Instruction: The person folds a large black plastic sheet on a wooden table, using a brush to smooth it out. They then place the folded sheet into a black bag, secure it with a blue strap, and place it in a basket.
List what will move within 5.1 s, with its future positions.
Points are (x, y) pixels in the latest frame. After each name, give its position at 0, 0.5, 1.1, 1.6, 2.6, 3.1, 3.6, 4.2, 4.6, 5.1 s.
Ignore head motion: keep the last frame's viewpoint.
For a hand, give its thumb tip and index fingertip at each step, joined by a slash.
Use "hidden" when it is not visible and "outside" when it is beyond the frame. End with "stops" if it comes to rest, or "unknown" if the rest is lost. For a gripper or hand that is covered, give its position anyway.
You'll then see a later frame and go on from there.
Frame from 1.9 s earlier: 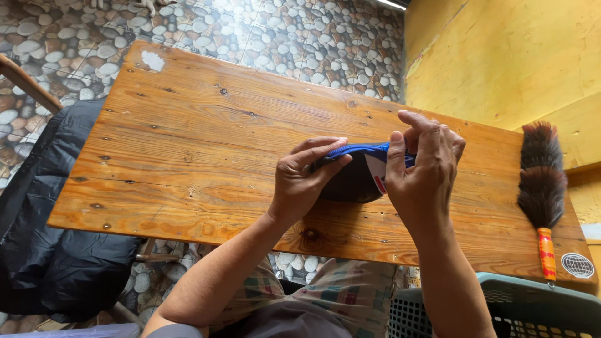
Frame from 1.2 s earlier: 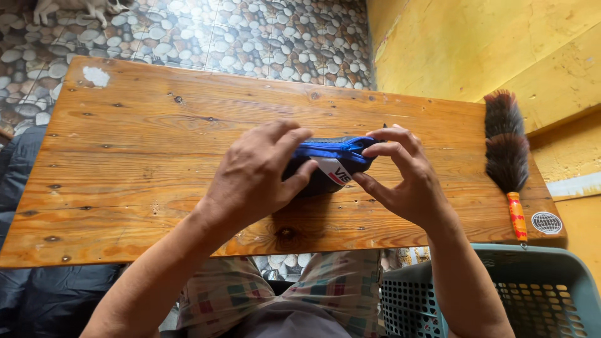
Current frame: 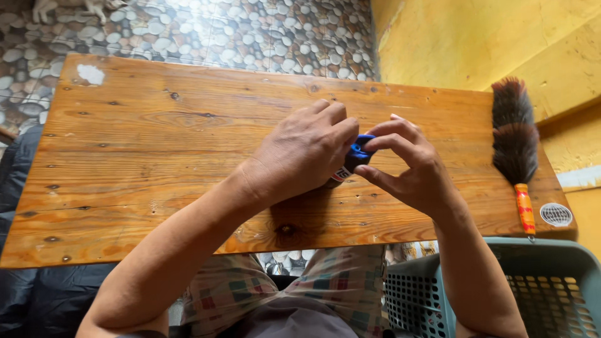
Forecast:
black VISION pouch with blue zipper: (346, 166) (343, 167) (346, 165) (339, 167) (319, 157) (330, 151) (321, 136) (311, 144) (303, 144) (300, 144)
feather duster with orange handle: (516, 152) (516, 152) (516, 152) (516, 152) (516, 152) (516, 152) (516, 152) (516, 152) (514, 148) (361, 132)
left hand: (345, 147)/(344, 139) (331, 150)/(347, 148) (347, 158)/(345, 141) (345, 138)/(347, 141) (326, 162)/(306, 133) (316, 137)/(317, 128) (284, 107)/(281, 113) (275, 106)/(274, 112) (258, 98)/(275, 109) (237, 96)/(271, 114)
right hand: (357, 171)/(366, 149) (355, 172)/(361, 150) (351, 168)/(357, 151) (353, 160)/(365, 109) (334, 171)/(336, 110) (346, 131)/(347, 109) (361, 116)/(353, 123) (353, 116)/(341, 126) (511, 181)/(532, 182) (402, 208)/(399, 178)

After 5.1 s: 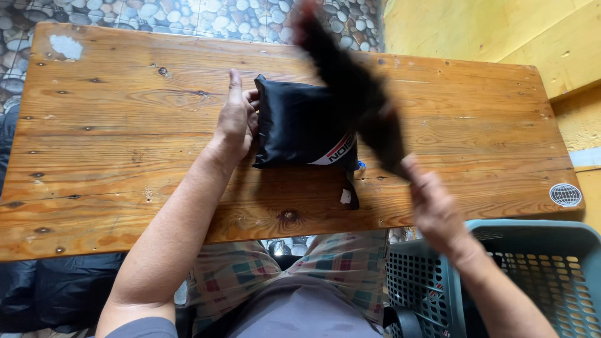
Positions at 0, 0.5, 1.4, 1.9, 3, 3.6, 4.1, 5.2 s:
black VISION pouch with blue zipper: (302, 124) (307, 120) (335, 141) (332, 152) (270, 115) (277, 110) (315, 121) (506, 240)
feather duster with orange handle: (371, 113) (388, 126) (377, 180) (403, 148) (346, 129) (502, 88) (531, 108) hidden
left hand: (232, 71)/(270, 91) (240, 71)/(280, 89) (285, 164)/(311, 168) (293, 165)/(314, 164) (229, 90)/(249, 84) (234, 94)/(248, 85) (276, 99)/(289, 91) (486, 250)/(469, 224)
right hand: (410, 191)/(408, 161) (412, 210)/(413, 175) (435, 231)/(423, 199) (454, 222)/(445, 190) (391, 220)/(392, 184) (501, 146)/(516, 139) (504, 137)/(527, 122) (530, 241)/(508, 216)

